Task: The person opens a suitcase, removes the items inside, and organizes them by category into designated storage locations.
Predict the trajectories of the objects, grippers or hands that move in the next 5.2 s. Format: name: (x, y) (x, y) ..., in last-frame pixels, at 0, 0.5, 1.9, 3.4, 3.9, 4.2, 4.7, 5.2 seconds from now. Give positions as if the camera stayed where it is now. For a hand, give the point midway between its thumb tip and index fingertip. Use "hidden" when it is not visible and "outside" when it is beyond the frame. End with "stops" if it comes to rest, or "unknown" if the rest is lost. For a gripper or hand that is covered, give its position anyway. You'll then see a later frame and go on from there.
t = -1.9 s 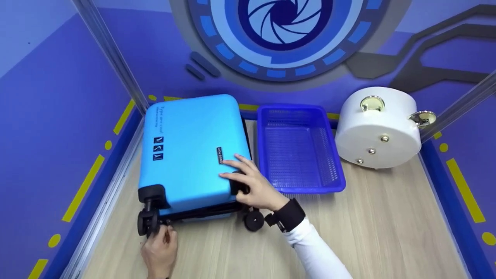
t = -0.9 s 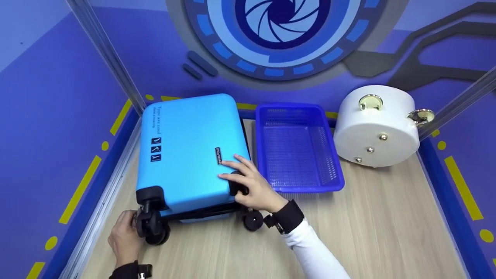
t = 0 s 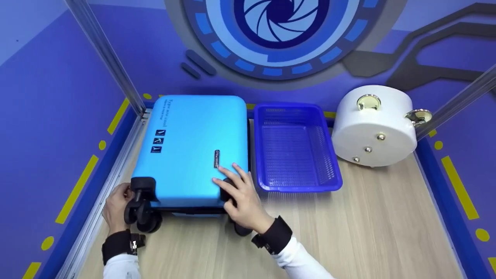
light blue wheeled suitcase: (194, 155) (195, 154) (195, 153) (182, 152) (177, 152) (175, 152) (176, 153) (170, 150)
left hand: (138, 190) (125, 182) (225, 210) (167, 186) (149, 186) (143, 190) (142, 192) (130, 187)
right hand: (225, 191) (227, 196) (243, 214) (238, 210) (239, 214) stops

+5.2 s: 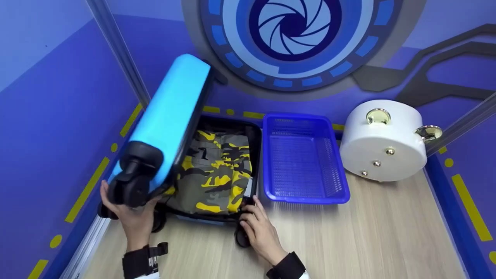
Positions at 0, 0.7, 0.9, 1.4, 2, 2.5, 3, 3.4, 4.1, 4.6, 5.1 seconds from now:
light blue wheeled suitcase: (180, 155) (170, 151) (166, 152) (163, 153) stops
yellow and gray camouflage garment: (212, 172) (212, 172) (212, 172) (212, 172) (212, 172) (212, 172) (212, 172) (212, 172) (212, 172) (212, 172) (218, 163)
left hand: (139, 189) (128, 188) (121, 190) (115, 194) (107, 197) (110, 198) (154, 195) (181, 181) (183, 179) (182, 173) (185, 173)
right hand: (244, 223) (244, 223) (244, 222) (244, 223) (244, 223) (244, 223) (246, 212) (255, 187) (264, 204) (255, 185) (241, 177)

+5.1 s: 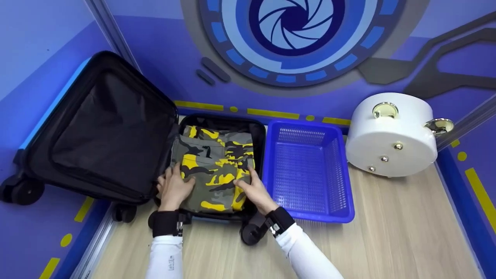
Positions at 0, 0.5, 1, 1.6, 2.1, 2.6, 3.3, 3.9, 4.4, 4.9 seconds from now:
yellow and gray camouflage garment: (212, 168) (212, 168) (215, 168) (211, 168) (210, 169) (216, 177) (216, 179) (229, 167) (291, 168) (316, 166)
left hand: (189, 172) (186, 169) (189, 172) (185, 175) (182, 174) (187, 183) (195, 185) (216, 183) (270, 177) (297, 171)
right hand: (245, 175) (242, 176) (238, 182) (239, 185) (239, 186) (251, 183) (244, 186) (262, 185) (315, 189) (337, 186)

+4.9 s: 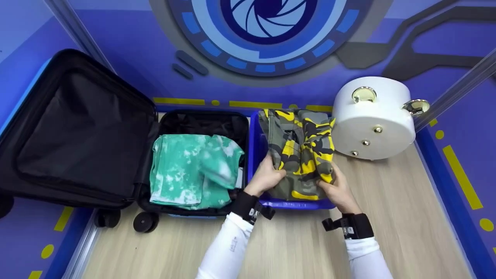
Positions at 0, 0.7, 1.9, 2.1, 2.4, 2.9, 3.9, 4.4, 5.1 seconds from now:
yellow and gray camouflage garment: (299, 155) (290, 161) (288, 159) (287, 159) (288, 163) stops
left hand: (281, 162) (280, 176) (281, 185) (281, 188) (261, 177) (183, 158) (168, 167) (169, 168) (175, 164)
right hand: (321, 173) (315, 175) (294, 187) (294, 185) (282, 172) (239, 165) (227, 168) (222, 173) (224, 171)

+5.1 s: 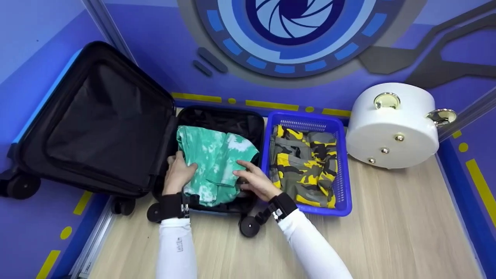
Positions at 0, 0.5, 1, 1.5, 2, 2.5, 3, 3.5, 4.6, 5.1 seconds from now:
green tie-dye garment: (214, 164) (214, 165) (215, 160) (216, 148) (242, 143) (296, 151) (309, 162) (303, 165) stops
left hand: (190, 158) (190, 163) (193, 157) (193, 151) (221, 147) (272, 154) (278, 164) (279, 168) (288, 153) (291, 159)
right hand: (238, 169) (237, 170) (235, 172) (243, 165) (277, 158) (330, 168) (348, 178) (335, 181) (323, 159) (320, 159)

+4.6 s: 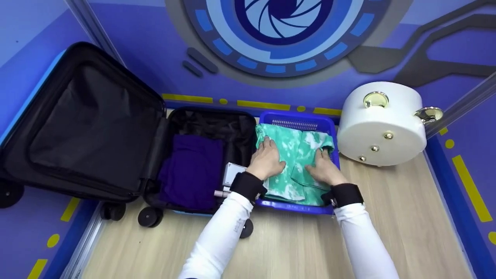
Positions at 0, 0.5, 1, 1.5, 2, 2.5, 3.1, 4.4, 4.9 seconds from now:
dark purple garment: (192, 171) (192, 171) (192, 171) (192, 171) (192, 171) (192, 171) (193, 172) (207, 158) (228, 153)
left hand: (280, 153) (283, 159) (283, 159) (276, 191) (281, 191) (269, 179) (190, 154) (209, 154) (227, 146)
right hand: (315, 159) (312, 158) (315, 162) (323, 192) (322, 197) (309, 181) (247, 165) (220, 167) (251, 151)

